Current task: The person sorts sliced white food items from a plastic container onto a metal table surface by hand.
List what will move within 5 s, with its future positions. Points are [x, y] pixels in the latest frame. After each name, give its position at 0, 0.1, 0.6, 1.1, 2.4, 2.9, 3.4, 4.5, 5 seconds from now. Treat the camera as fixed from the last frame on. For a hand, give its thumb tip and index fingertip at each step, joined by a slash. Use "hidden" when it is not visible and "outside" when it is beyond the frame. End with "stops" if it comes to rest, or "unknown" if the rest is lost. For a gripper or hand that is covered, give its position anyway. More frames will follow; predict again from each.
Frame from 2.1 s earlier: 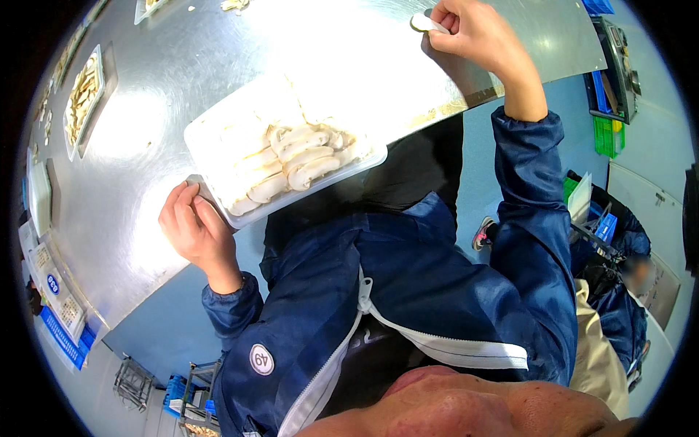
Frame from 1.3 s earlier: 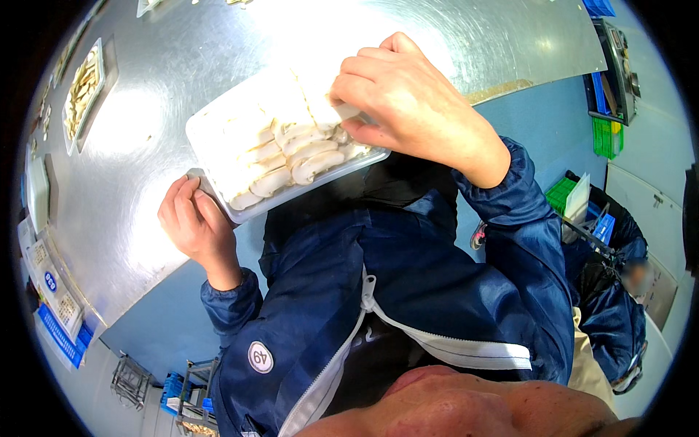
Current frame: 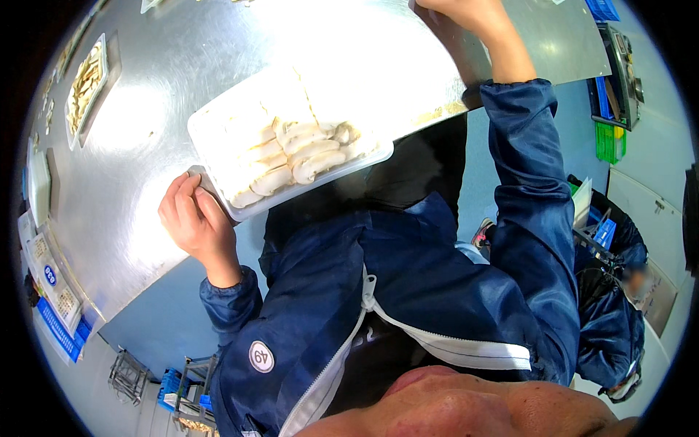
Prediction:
white mushroom slice: hidden hidden hidden [352, 122] [342, 133] [342, 133] [342, 133] hidden hidden
right hand: outside outside outside [366, 131]/[368, 115] outside outside [382, 90]/[378, 72] outside outside

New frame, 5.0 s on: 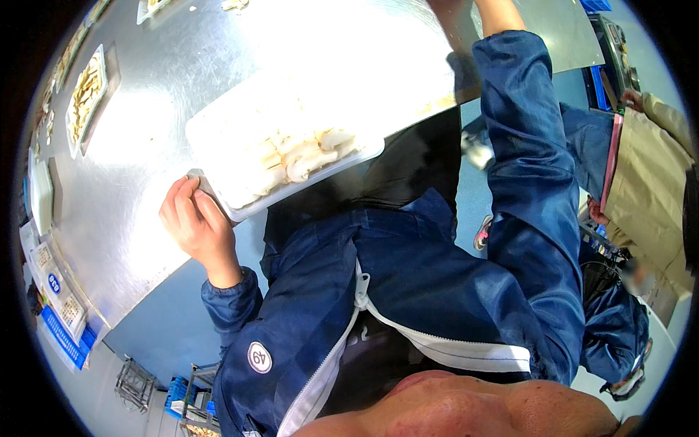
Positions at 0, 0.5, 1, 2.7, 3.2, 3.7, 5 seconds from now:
white mushroom slice: hidden hidden [422, 5] [390, 53] [395, 56] [352, 121] hidden
right hand: outside outside outside/[435, 2] [408, 55]/[409, 35] [401, 60]/[401, 40] [358, 135]/[358, 116] [402, 68]/[403, 45]

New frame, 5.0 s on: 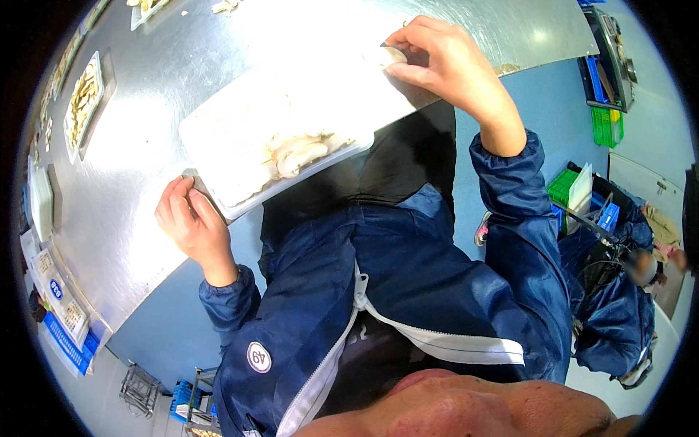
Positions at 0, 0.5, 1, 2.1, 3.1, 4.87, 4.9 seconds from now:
white mushroom slice: [389, 56] [407, 30] [428, 28] [423, 29] [423, 29] hidden hidden
right hand: [394, 62]/[394, 40] [415, 37]/[412, 24] [450, 28]/[450, 19] [348, 133]/[338, 109] [440, 32]/[451, 20] [364, 88]/[367, 80] [366, 79]/[370, 73]

